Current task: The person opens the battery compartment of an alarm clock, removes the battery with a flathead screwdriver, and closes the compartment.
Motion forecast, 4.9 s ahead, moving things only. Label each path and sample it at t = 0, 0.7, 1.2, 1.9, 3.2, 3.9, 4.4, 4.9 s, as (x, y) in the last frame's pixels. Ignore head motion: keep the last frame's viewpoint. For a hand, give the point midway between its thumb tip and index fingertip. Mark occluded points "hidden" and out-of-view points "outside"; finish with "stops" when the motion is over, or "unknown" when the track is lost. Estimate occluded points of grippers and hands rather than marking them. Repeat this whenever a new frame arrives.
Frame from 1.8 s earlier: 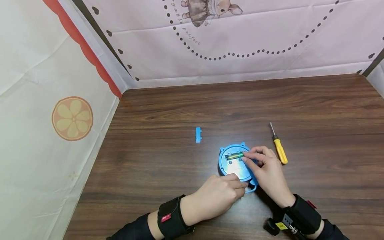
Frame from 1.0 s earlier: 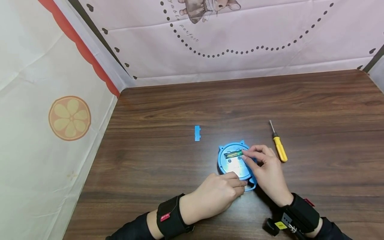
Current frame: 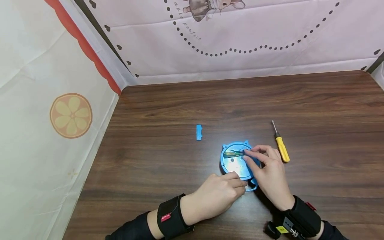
green battery: (233, 154) (234, 154) (238, 152) (251, 139) (277, 115) (278, 117) stops
left hand: (238, 190) (234, 191) (235, 191) (232, 186) (234, 184) (235, 183) stops
right hand: (237, 155) (218, 155) (225, 153) (248, 133) (272, 114) stops

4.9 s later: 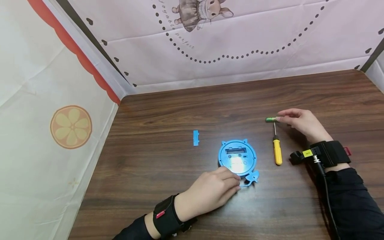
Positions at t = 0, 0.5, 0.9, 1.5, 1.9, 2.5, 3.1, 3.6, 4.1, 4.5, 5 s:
blue battery cover: (196, 138) (196, 138) (196, 139) (198, 138) (201, 137) (204, 136) (210, 128) (224, 130) (231, 137) (232, 140) (233, 140)
left hand: (232, 185) (197, 136) (185, 134) (188, 138) (193, 136) (195, 137) (201, 130) (214, 132) (221, 139) (222, 141) (219, 141)
right hand: (268, 116) (268, 114) (276, 112) (274, 113) (274, 113) (273, 111) (267, 106) (238, 126) (228, 138) (232, 141) (233, 141)

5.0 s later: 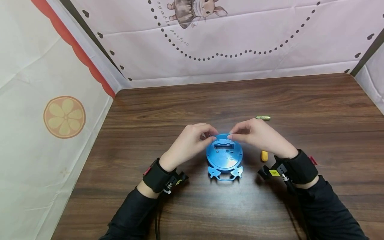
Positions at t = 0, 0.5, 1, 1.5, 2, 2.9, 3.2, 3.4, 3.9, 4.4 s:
left hand: (208, 137) (210, 140) (210, 140) (210, 140) (210, 141) (210, 141) (210, 141) (210, 141) (209, 143) (210, 146)

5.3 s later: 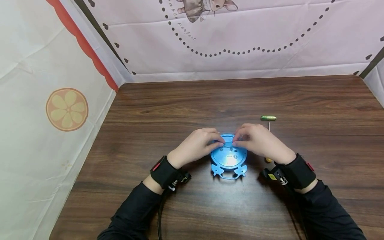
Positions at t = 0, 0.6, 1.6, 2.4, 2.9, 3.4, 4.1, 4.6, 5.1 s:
blue alarm clock: (229, 155) (229, 155) (229, 155) (230, 154) (232, 151) (230, 144) (229, 137) (228, 144) (228, 151)
left hand: (215, 144) (215, 144) (224, 159) (222, 164) (220, 158) (215, 141) (210, 134) (208, 126) (209, 131)
right hand: (226, 144) (225, 144) (226, 145) (230, 151) (231, 155) (231, 145) (233, 137) (231, 127) (230, 131)

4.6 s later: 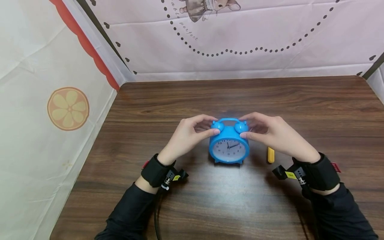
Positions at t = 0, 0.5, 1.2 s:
blue alarm clock: (229, 145) (229, 152) (226, 153)
right hand: (233, 128) (231, 132) (228, 135)

